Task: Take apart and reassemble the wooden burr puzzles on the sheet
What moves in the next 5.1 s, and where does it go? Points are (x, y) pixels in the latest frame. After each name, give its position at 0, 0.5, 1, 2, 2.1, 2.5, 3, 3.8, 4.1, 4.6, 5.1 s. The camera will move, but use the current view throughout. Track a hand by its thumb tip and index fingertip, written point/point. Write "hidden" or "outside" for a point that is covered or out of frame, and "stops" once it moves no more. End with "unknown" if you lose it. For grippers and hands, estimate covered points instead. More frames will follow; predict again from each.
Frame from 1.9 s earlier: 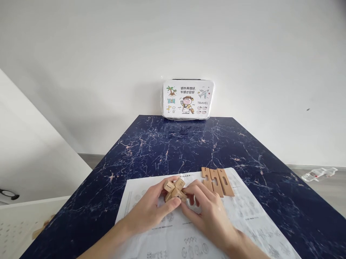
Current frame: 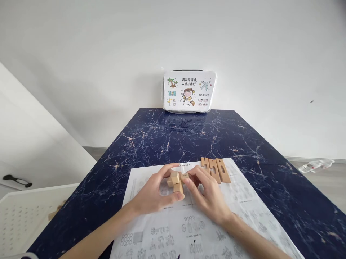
light notched wooden block: (177, 183) (175, 184) (176, 181) (164, 170) (164, 170) (165, 169) (162, 172) stops
light notched wooden block: (172, 181) (170, 183) (183, 180) (187, 169) (187, 169) (186, 169) (184, 170) (171, 179) (169, 178) (168, 170) (168, 169)
light notched wooden block: (182, 179) (180, 183) (182, 180) (182, 170) (182, 170) (181, 170) (180, 170) (174, 183) (174, 183) (181, 167) (179, 172)
left hand: (184, 195)/(181, 166) (185, 197)/(183, 168) (186, 199)/(179, 168) (171, 177)/(165, 166) (171, 177)/(165, 165) (172, 178)/(166, 161) (177, 183)/(174, 157) (171, 169)/(173, 173) (169, 166)/(171, 172) (168, 167)/(168, 163) (166, 169)/(168, 160)
right hand: (187, 178)/(188, 185) (182, 179)/(187, 192) (186, 174)/(192, 192) (192, 166)/(195, 182) (191, 165)/(196, 182) (192, 164)/(193, 180) (190, 166)/(193, 181) (179, 181)/(177, 184) (179, 182)/(173, 180) (188, 170)/(186, 171) (182, 179)/(179, 170)

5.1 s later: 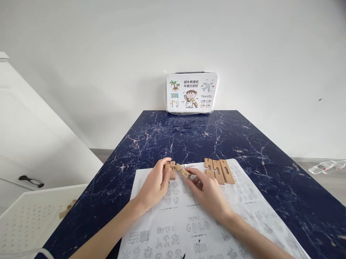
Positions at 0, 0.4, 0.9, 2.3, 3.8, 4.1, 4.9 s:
left hand: (170, 169)/(172, 160) (168, 175)/(175, 182) (178, 196)/(177, 209) stops
right hand: (186, 179)/(183, 171) (185, 181)/(184, 177) (185, 196)/(181, 201) (184, 195)/(186, 202) stops

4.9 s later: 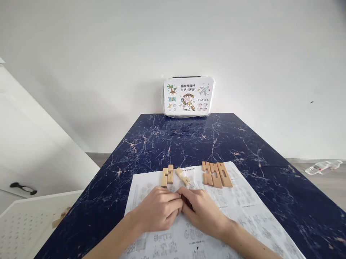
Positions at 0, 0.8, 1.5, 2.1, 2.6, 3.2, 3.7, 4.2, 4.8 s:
flat wooden slat with open slot: (207, 173) (207, 173) (207, 173) (207, 173) (207, 173) (207, 173) (207, 173) (206, 169) (190, 178)
right hand: (183, 202)/(184, 208) (183, 201)/(184, 207) (184, 202)/(185, 208) (184, 201)/(184, 208) (183, 202)/(184, 208) (183, 202)/(184, 207) (184, 194)/(179, 195) (201, 168)/(204, 156) (190, 178)/(187, 168)

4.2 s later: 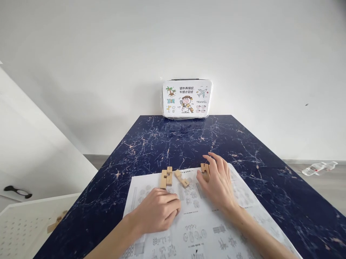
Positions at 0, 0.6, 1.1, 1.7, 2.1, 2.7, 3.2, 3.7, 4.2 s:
flat wooden slat with open slot: (205, 171) (189, 180) (186, 185) (186, 197) (185, 196) (186, 199) (187, 199) (189, 199) (180, 177)
flat wooden slat with open slot: hidden hidden (190, 182) (192, 189) stops
flat wooden slat with closed slot: hidden hidden (194, 178) (197, 183) (197, 183) (195, 181) (196, 173) (204, 162) (192, 169)
left hand: (171, 203)/(172, 216) (174, 203)/(174, 216) (175, 191)/(181, 193) (178, 192)/(183, 190) (181, 197)/(181, 187) (183, 204)/(183, 191) (183, 206)/(186, 195) (184, 200)/(182, 200) (174, 178)/(179, 180)
right hand: (200, 170)/(203, 158) (189, 181)/(186, 170) (185, 186)/(183, 168) (199, 167)/(196, 171) (197, 171)/(197, 176) (193, 178)/(196, 179) (196, 172)/(198, 178) (209, 157)/(199, 165) (196, 169)/(195, 184)

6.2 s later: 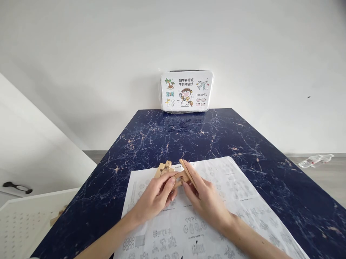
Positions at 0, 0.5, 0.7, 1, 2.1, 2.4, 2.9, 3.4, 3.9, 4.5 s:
flat wooden slat with open slot: (180, 177) (182, 178) (176, 169) (170, 163) (170, 166) (172, 168) (172, 168) (173, 169) (175, 167) (187, 162)
flat wooden slat with open slot: hidden hidden hidden (186, 180) (184, 167) (183, 168) (181, 168) (179, 171) (180, 168) (186, 162)
flat wooden slat with closed slot: (188, 173) (186, 177) (178, 168) (171, 163) (171, 163) (173, 165) (174, 165) (178, 176) (179, 174) (186, 163)
left hand: (177, 178)/(185, 178) (179, 177)/(182, 188) (171, 170)/(174, 184) (164, 165)/(168, 179) (167, 167)/(173, 173) (169, 169)/(172, 178) (169, 169)/(171, 179) (174, 176)/(174, 190) (172, 178)/(177, 177) (165, 165)/(157, 179)
right hand: (185, 184)/(180, 160) (184, 184)/(176, 163) (184, 186)/(181, 162) (187, 181)/(187, 174) (190, 173)/(186, 168) (189, 175)/(190, 174) (188, 175)/(189, 172) (186, 174)/(187, 174) (187, 177)/(185, 182) (191, 169)/(190, 180)

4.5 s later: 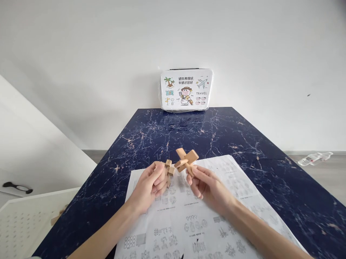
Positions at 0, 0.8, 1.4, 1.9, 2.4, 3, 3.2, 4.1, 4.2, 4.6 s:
light notched wooden block: (161, 168) (161, 168) (161, 168) hidden hidden (163, 182) (160, 185) (156, 170) (155, 167) (157, 165)
light notched wooden block: (168, 165) (168, 165) (168, 165) (166, 176) (165, 180) (168, 185) stops
light notched wooden block: (171, 173) (171, 173) (171, 173) (170, 177) (170, 181) (177, 186) (175, 186) (189, 175) stops
flat wooden slat with open slot: (187, 160) (215, 152) stops
flat wooden slat with open slot: (187, 160) (215, 152) stops
flat wooden slat with closed slot: (186, 161) (215, 152) stops
left hand: (165, 164)/(157, 178) (167, 166)/(158, 175) (167, 167)/(164, 159) (179, 187)/(175, 164) (180, 190)/(172, 179) (177, 211)/(178, 170) (169, 207)/(172, 176) (156, 164)/(161, 159) (158, 161)/(162, 157) (155, 159)/(160, 151)
right hand: (192, 167)/(190, 179) (189, 168)/(191, 176) (182, 176)/(186, 183) (182, 177)/(184, 184) (181, 179)/(183, 186) (182, 185)/(178, 178) (180, 190)/(175, 179) (189, 181)/(185, 177) stops

